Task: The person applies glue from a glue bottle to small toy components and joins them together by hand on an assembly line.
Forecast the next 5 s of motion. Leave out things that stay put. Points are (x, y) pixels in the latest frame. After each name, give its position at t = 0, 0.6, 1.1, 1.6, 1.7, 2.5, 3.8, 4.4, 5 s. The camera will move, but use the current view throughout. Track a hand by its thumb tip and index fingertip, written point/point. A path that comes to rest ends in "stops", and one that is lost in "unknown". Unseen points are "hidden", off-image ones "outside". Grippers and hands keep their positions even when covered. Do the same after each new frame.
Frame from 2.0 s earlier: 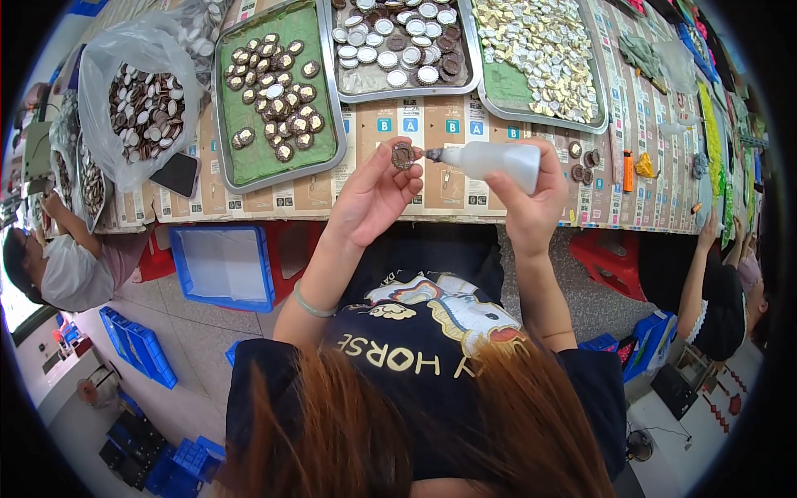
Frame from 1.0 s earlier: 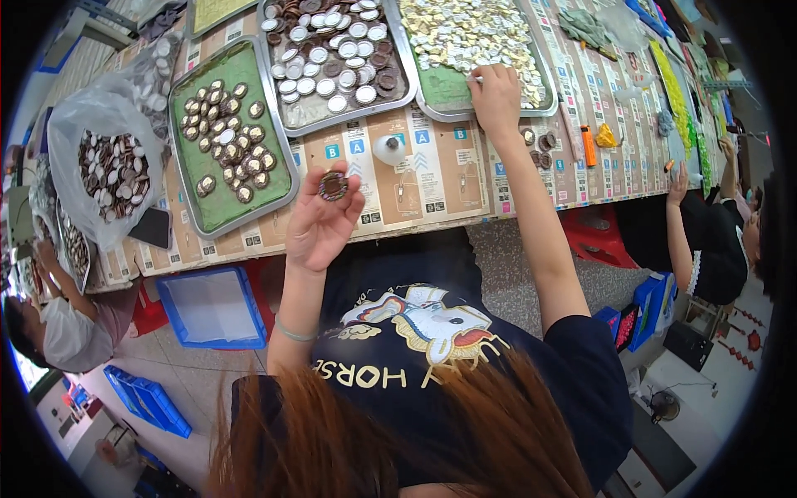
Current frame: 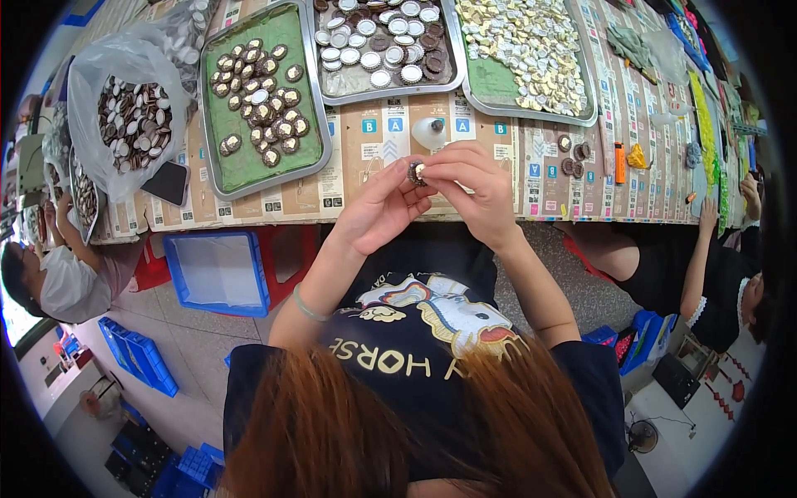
white plastic glue bottle: (430, 132) (430, 132) (430, 132) (430, 132) (430, 132) (485, 156) (497, 144) (436, 125) (436, 125)
round brown toy base with white back: (417, 173) (421, 174) (417, 178) (244, 138) stops
round brown toy base with white back: (371, 60) (371, 60) (371, 60) (371, 60) (371, 60) (390, 146) (380, 149) (333, 151) (394, 152)
left hand: (398, 162)/(423, 158) (397, 163)/(418, 161) (403, 177)/(418, 162) (306, 80)/(303, 65) (353, 63)/(351, 46) (357, 143)/(386, 125) (358, 153)/(370, 134) (338, 174)/(332, 120) (371, 163)/(387, 133)
right hand: (435, 179)/(430, 169) (429, 192)/(424, 161) (421, 195)/(421, 147) (446, 156)/(464, 110) (431, 152)/(448, 105) (471, 171)/(499, 137) (482, 157)/(504, 132) (517, 101)/(527, 87) (547, 93)/(548, 87)

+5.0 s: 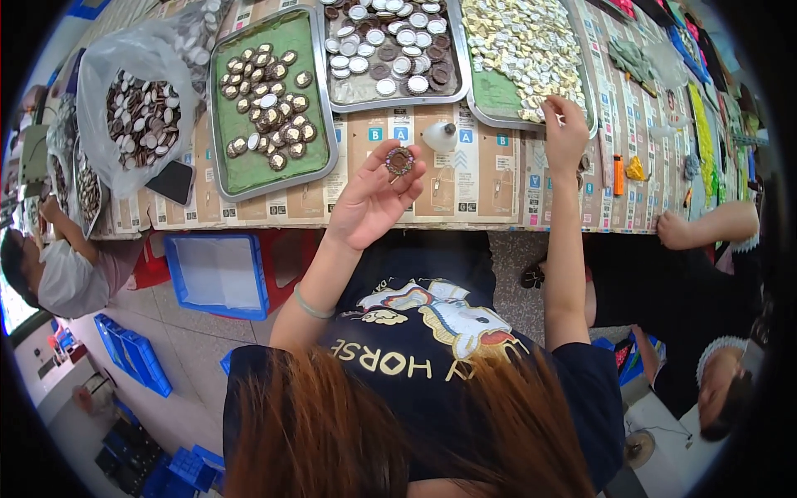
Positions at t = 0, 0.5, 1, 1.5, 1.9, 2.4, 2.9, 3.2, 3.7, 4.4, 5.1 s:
white plastic glue bottle: (441, 136) (441, 136) (441, 136) (441, 136) (441, 136) (441, 136) (441, 136) (441, 136) (441, 136) (441, 136) (451, 160)
round brown toy base with white back: (398, 161) (419, 178) (426, 184) (425, 187) (426, 189) (424, 190) (426, 185) (426, 188) (424, 191) hidden hidden
small gold toy insert: hidden (421, 174) (426, 182) (425, 185) (424, 186) (423, 187) (425, 184) (426, 187) (424, 190) hidden hidden
round brown toy base with white back: (386, 86) (386, 86) (386, 86) (386, 86) (386, 86) (386, 86) (386, 86) (386, 86) (386, 86) (386, 86) (413, 126)
left hand: (380, 171)/(395, 142) (400, 173)/(425, 164) (410, 179)/(432, 170) (415, 180)/(434, 171) (417, 180)/(436, 173) (416, 185)/(434, 175) (402, 176)/(415, 180) (403, 178)/(413, 186) (401, 178)/(410, 182) (322, 95)/(316, 89) (403, 127)/(411, 121)
right hand: (547, 106)/(548, 101) (436, 188)/(432, 178) (437, 197)/(430, 172) (431, 200)/(434, 151) (432, 202)/(437, 154) (429, 205)/(434, 153) (433, 201)/(442, 151) (432, 206)/(441, 152) (429, 210)/(438, 158) (457, 163)/(475, 126) (456, 175)/(454, 132)

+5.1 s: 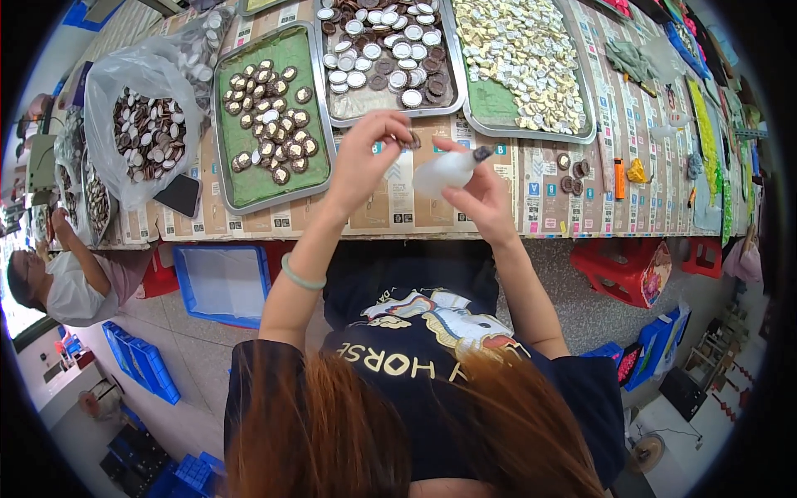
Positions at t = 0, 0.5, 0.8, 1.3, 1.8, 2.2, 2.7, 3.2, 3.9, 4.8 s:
white plastic glue bottle: (446, 172) (428, 202) (463, 182) (468, 181) (465, 180) (467, 179) (436, 149) stops
round brown toy base with white back: (410, 139) (394, 174) (377, 172) (383, 177) (386, 179) (381, 178) (373, 166) (391, 173) (409, 187) (410, 195)
small gold toy insert: hidden hidden hidden hidden hidden hidden hidden hidden (438, 177) (414, 191)
left hand: (396, 143)/(403, 137) (379, 172)/(398, 153) (359, 180)/(371, 151) (360, 175)/(382, 158) (364, 174)/(389, 161) (362, 176)/(380, 161) (363, 182)/(364, 151) (367, 178)/(382, 154) (388, 182)/(419, 173) (395, 189)/(418, 179)
right hand: (445, 188)/(443, 147) (427, 225)/(420, 178) (456, 204)/(459, 164) (453, 198)/(478, 171) (446, 193)/(471, 171) (450, 194)/(475, 172) (437, 161)/(450, 137) (533, 111)/(542, 108) (447, 190)/(445, 179) (430, 204)/(422, 193)

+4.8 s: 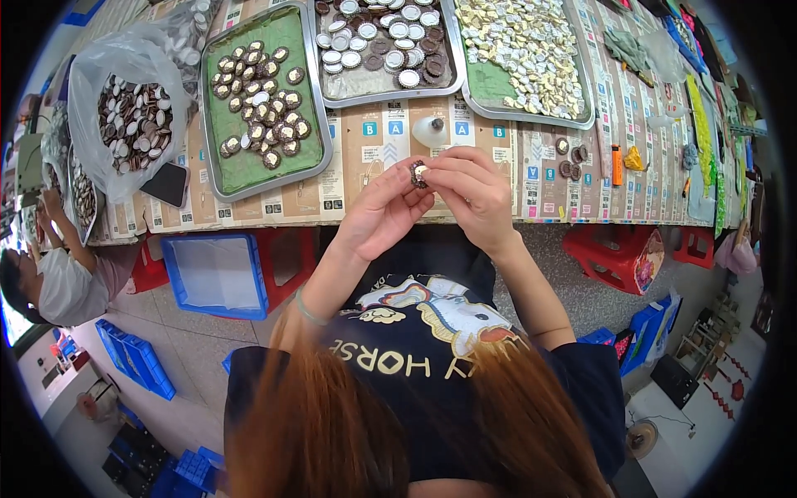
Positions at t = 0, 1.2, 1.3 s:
right hand: (439, 185)/(431, 173) (426, 198)/(428, 151) (425, 198)/(427, 152)

